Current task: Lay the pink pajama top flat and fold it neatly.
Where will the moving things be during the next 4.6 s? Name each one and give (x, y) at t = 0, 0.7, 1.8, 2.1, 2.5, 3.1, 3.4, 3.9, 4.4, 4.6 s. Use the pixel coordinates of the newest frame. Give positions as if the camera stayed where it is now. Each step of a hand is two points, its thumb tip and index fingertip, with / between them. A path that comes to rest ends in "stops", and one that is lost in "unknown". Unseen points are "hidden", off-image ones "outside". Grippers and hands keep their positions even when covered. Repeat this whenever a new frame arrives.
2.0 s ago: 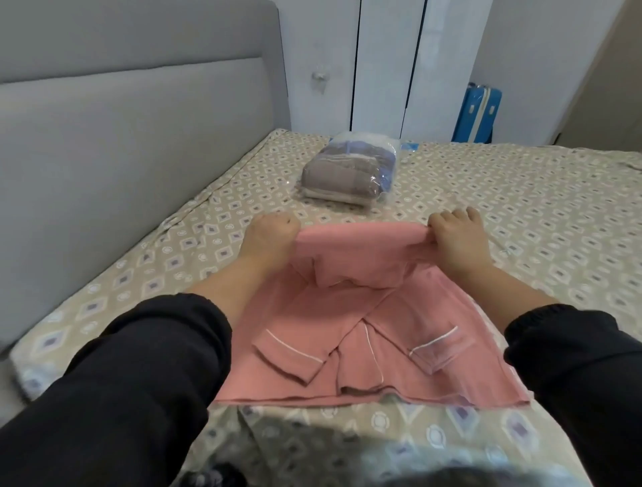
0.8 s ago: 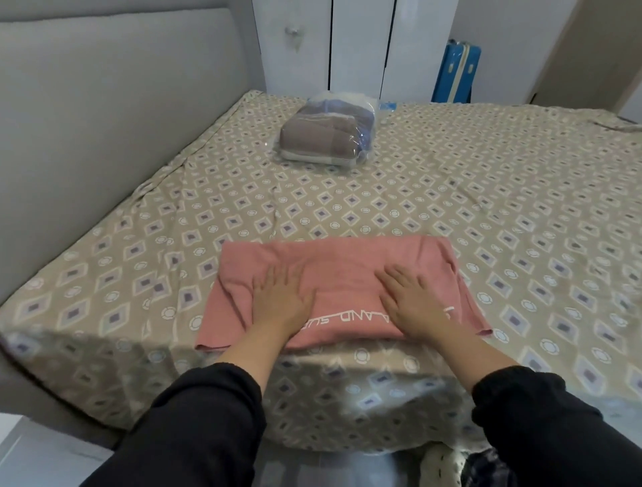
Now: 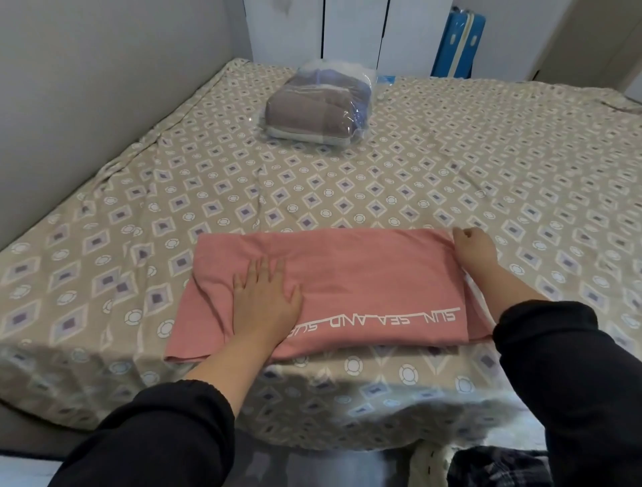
pink pajama top: (329, 291) (328, 288) (323, 291) (327, 293) (334, 290) (334, 289) (332, 291) (333, 293) (331, 292) (332, 236)
left hand: (294, 282)/(278, 253) (311, 295)/(316, 263) (308, 293)/(309, 264) (304, 291)/(303, 259) (246, 262)/(237, 240) (182, 234)/(183, 236) (308, 285)/(298, 251) (278, 258)/(280, 207) (268, 259)/(267, 244) (251, 192)/(256, 185)
right hand: (454, 230)/(451, 250) (459, 238)/(462, 268) (407, 240)/(411, 227) (346, 240)/(357, 219) (344, 260)/(349, 240) (348, 262)/(350, 240) (348, 262)/(350, 240) (368, 252)/(365, 222) (388, 251)/(384, 237) (405, 197)/(408, 179)

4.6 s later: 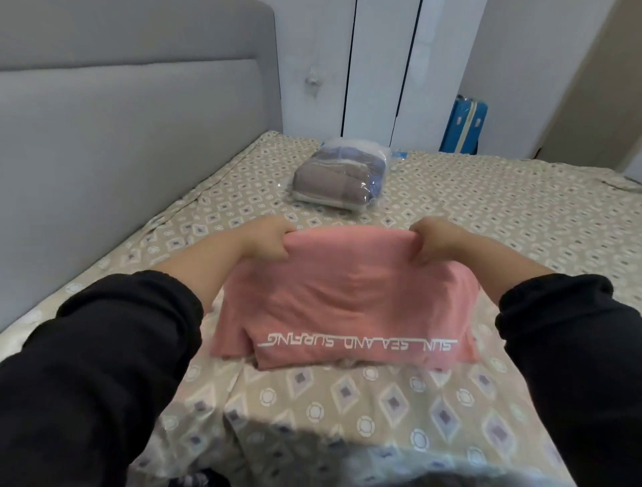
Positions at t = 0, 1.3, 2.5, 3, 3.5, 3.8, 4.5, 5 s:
pink pajama top: (349, 296) (341, 360) (340, 361) (349, 364) (348, 362) (356, 364) (348, 366) (360, 365)
left hand: (281, 253)/(286, 248) (329, 365)/(330, 332) (308, 351)/(312, 322) (231, 317)/(213, 317) (225, 307)/(223, 307) (274, 363)/(277, 329) (230, 400)/(222, 401) (240, 357)/(236, 356)
right hand: (415, 265)/(418, 250) (453, 323)/(463, 332) (351, 319)/(360, 295) (350, 335)/(359, 305) (350, 335)/(364, 308) (342, 347)/(345, 318) (382, 382)/(387, 353) (395, 377)/(396, 356)

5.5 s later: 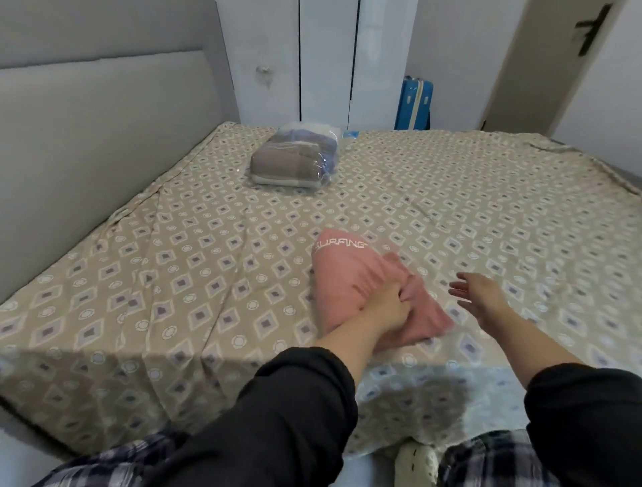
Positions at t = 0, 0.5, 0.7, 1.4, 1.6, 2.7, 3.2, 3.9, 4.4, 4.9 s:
pink pajama top: (366, 286) (373, 294) (371, 295) (370, 297) (373, 296) (311, 314) stops
left hand: (409, 300)/(404, 298) (368, 277)/(370, 263) (366, 286)/(360, 276) (345, 285)/(314, 268) (348, 286)/(317, 286) (302, 302)/(292, 270) (301, 308)/(294, 273) (293, 300)/(287, 271) (288, 298)/(286, 270) (289, 296)/(288, 270)
right hand: (462, 276)/(453, 276) (426, 289)/(436, 314) (395, 293)/(419, 312) (417, 296)/(431, 298) (408, 296)/(426, 300) (351, 275)/(357, 275) (337, 269)/(340, 262) (312, 274)/(322, 275) (313, 263)/(313, 265) (321, 275)/(322, 272)

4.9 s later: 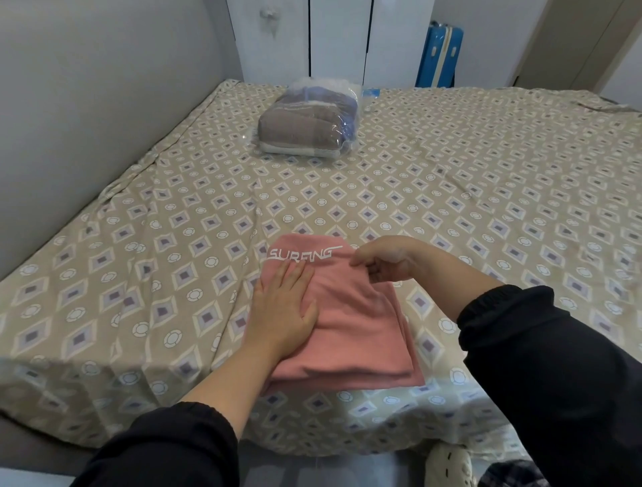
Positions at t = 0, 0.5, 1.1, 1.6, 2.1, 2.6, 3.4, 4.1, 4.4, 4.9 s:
pink pajama top: (334, 316) (335, 317) (335, 317) (332, 315) (332, 313) (331, 318) (329, 311) (313, 314) (299, 221) (320, 306)
left hand: (314, 297)/(309, 261) (339, 315)/(333, 269) (339, 318)/(333, 269) (340, 314)/(334, 269) (344, 323)/(334, 270) (340, 324)/(329, 271) (288, 315)/(263, 300) (264, 302)/(270, 267) (255, 214)/(284, 155) (314, 340)/(302, 327)
right hand: (350, 269)/(351, 265) (348, 270)/(370, 281) (367, 291)/(394, 304) (385, 321)/(409, 348) (394, 298)/(412, 316) (353, 246)/(359, 266) (348, 308)/(353, 278) (335, 264)/(286, 230) (338, 196)/(329, 168) (389, 352)/(372, 312)

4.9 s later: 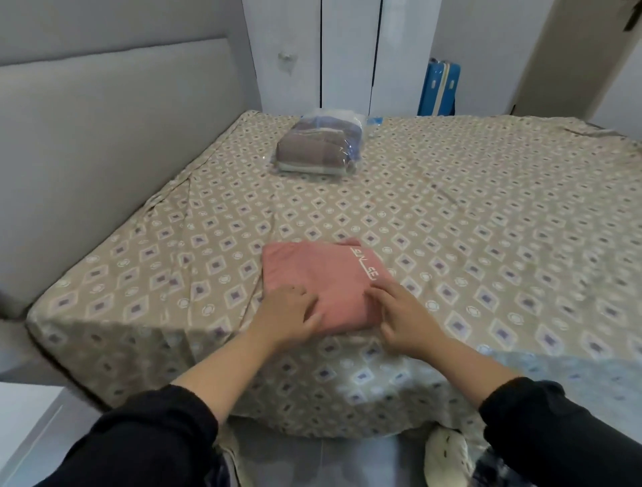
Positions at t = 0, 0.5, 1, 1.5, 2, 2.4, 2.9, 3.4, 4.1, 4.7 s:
pink pajama top: (326, 284) (330, 286) (329, 289) (330, 288) (322, 285) (323, 285) (326, 225) (335, 106) outside outside
left hand: (321, 308)/(311, 301) (338, 299)/(330, 273) (339, 302)/(329, 274) (339, 303)/(327, 273) (336, 320)/(322, 281) (291, 322)/(305, 287) (300, 217)/(316, 194) (295, 89)/(314, 86) outside outside
right hand: (381, 320)/(369, 291) (391, 297)/(398, 310) (349, 241)/(363, 249) (359, 223)/(363, 217) (345, 288)/(340, 268) (346, 336)/(344, 279) (352, 211)/(350, 201) (368, 97)/(360, 90) outside outside

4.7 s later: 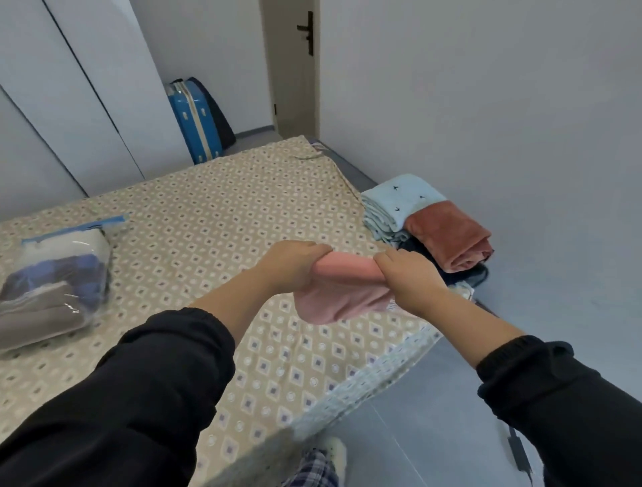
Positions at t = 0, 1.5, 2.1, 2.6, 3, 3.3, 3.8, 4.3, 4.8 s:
pink pajama top: (344, 288) (428, 127) (405, 195) (417, 152) (419, 149) (413, 156) (407, 190) (404, 189) (403, 196)
left hand: (314, 272)/(330, 252) (400, 133)/(389, 121) (402, 197)/(392, 207) (413, 148)/(414, 150) (408, 152)/(412, 153) (403, 160)/(404, 161) (395, 198)/(387, 205) (401, 198)/(387, 204) (393, 194)/(376, 208)
right hand: (402, 278)/(381, 263) (439, 139)/(434, 127) (429, 192)/(429, 195) (449, 163)/(432, 177) (441, 152)/(437, 156) (441, 141)/(431, 155) (429, 188)/(426, 189) (425, 193)/(423, 191) (423, 181)/(419, 194)

